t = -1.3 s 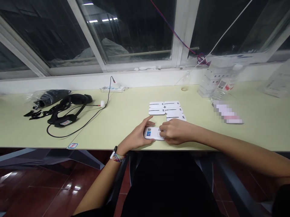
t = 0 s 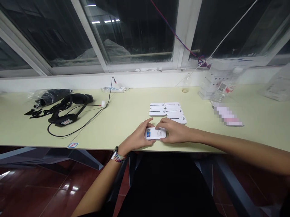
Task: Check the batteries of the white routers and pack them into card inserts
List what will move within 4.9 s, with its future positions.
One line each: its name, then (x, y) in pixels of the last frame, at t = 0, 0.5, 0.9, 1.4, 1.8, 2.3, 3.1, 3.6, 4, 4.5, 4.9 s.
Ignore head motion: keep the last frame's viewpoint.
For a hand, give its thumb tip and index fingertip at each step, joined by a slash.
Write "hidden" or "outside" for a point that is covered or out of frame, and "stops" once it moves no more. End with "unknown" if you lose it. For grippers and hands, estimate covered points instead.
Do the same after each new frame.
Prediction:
white router back cover: (155, 133) (174, 110) stops
black router battery: hidden (154, 130) (154, 130) (155, 133) (156, 133) (156, 130) (169, 128) (174, 129) (173, 129) (173, 129) (168, 127)
left hand: (154, 141)/(154, 118) (154, 137)/(149, 113) (149, 136)/(146, 114) (150, 137)/(144, 113) (151, 137)/(145, 114) (152, 137)/(147, 113) stops
right hand: (162, 139)/(156, 131) (178, 111)/(174, 106) (174, 117)/(172, 115) (151, 130)/(151, 131) (151, 131)/(151, 130) (152, 128)/(153, 128) (174, 131)/(170, 125) (181, 133)/(175, 125) (180, 133)/(174, 124) (180, 133)/(174, 124) (171, 129)/(169, 118)

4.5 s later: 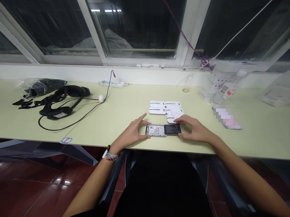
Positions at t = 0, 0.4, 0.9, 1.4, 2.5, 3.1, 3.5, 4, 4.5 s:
white router back cover: (175, 111) (175, 111) (175, 111) (175, 111) (175, 111) (175, 111) (169, 113) (153, 131) (152, 130)
black router battery: (173, 129) (168, 126) (161, 124) (158, 127) hidden (157, 129) (157, 129) hidden hidden
right hand: (180, 133)/(174, 124) (171, 129)/(170, 117) (163, 128)/(156, 115) (155, 131)/(150, 126) (152, 143)/(146, 129) (174, 112)/(178, 105) (170, 118)/(163, 114) (156, 136)/(147, 130) (154, 137)/(146, 129)

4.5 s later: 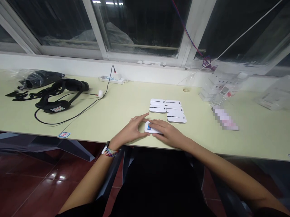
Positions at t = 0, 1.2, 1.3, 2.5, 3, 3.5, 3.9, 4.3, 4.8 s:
white pocket router: (155, 130) (154, 129) (157, 128) (159, 96) (158, 97) (157, 102) stops
white pocket router: (158, 108) (158, 108) (158, 108) (158, 108) (158, 108) (158, 115) (158, 118) (158, 117) (156, 126)
white pocket router: (158, 102) (158, 102) (158, 102) (158, 102) (158, 102) (157, 108) stops
left hand: (150, 133)/(150, 113) (148, 135)/(149, 112) (143, 132)/(146, 110) (146, 125)/(148, 118) (145, 125)/(149, 120) (145, 125)/(149, 120) (146, 125)/(149, 119) (146, 125)/(149, 118) (145, 124)/(146, 113)
right hand: (153, 134)/(146, 126) (149, 137)/(152, 115) (142, 138)/(142, 118) (162, 95)/(158, 92) (160, 97)/(157, 94) (156, 103)/(153, 101) (156, 105)/(153, 103) (156, 104)/(153, 99) (157, 131)/(153, 127)

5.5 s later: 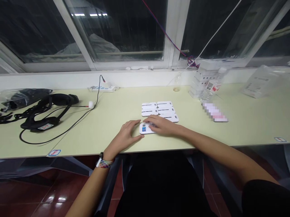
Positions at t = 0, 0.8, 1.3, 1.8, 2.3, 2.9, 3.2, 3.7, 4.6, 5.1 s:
white router back cover: (149, 128) (149, 129) (148, 130) (148, 130) (148, 130) (147, 130) (147, 130) (151, 117) (163, 111) (165, 110)
right hand: (149, 126)/(142, 124) (163, 133)/(157, 133) (159, 131)/(153, 134) (156, 135)/(149, 127) (156, 136)/(150, 128) (156, 136)/(150, 128) (156, 135)/(150, 130) (158, 123)/(153, 117) (162, 113)/(166, 115) (145, 131)/(144, 131)

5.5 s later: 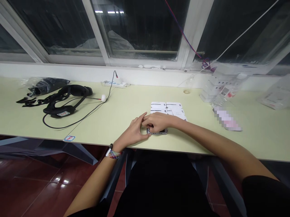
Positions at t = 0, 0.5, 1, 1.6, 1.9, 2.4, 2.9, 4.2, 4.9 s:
white router back cover: (175, 111) (175, 111) (175, 111) (175, 111) (175, 111) (175, 111) (175, 111) (175, 111) (181, 121)
black router battery: (156, 130) (157, 128) (156, 128) (171, 126) (174, 127) (174, 128) (174, 128) (158, 129) (158, 128)
left hand: (150, 134)/(147, 112) (150, 134)/(148, 113) (150, 134)/(147, 111) (149, 134)/(148, 112) (149, 134)/(148, 112) (149, 134)/(149, 112) (149, 134)/(149, 113) (150, 135)/(151, 114) (149, 135)/(151, 117)
right hand: (152, 129)/(153, 128) (153, 128)/(154, 125) (154, 133)/(150, 128) (178, 130)/(176, 123) (180, 131)/(177, 124) (180, 132)/(176, 124) (180, 133)/(176, 124) (156, 131)/(151, 114) (181, 126)/(174, 121)

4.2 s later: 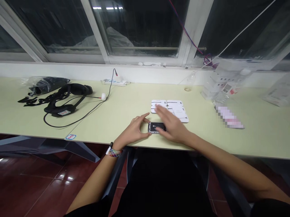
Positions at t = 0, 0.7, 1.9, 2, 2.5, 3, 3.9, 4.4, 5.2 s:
white pocket router: (158, 128) (158, 128) (158, 129) (158, 128) (155, 126) (153, 127) (154, 124) (152, 123) (158, 97)
white router back cover: (177, 109) (181, 119) (158, 127) (158, 127) (155, 125) (151, 127) hidden hidden hidden
left hand: (150, 133)/(151, 113) (150, 133)/(151, 115) (151, 133)/(152, 124) (151, 133)/(152, 124) (149, 131)/(149, 115) (147, 132)/(147, 112) (148, 125)/(148, 126) (145, 119)/(141, 128) (144, 123)/(144, 127)
right hand: (156, 129)/(151, 112) (182, 123)/(175, 119) (162, 134)/(157, 129) (162, 134)/(156, 128) (160, 139)/(156, 118) (147, 137)/(143, 116) (160, 127)/(153, 123) (155, 128)/(145, 117) (159, 99)/(155, 97)

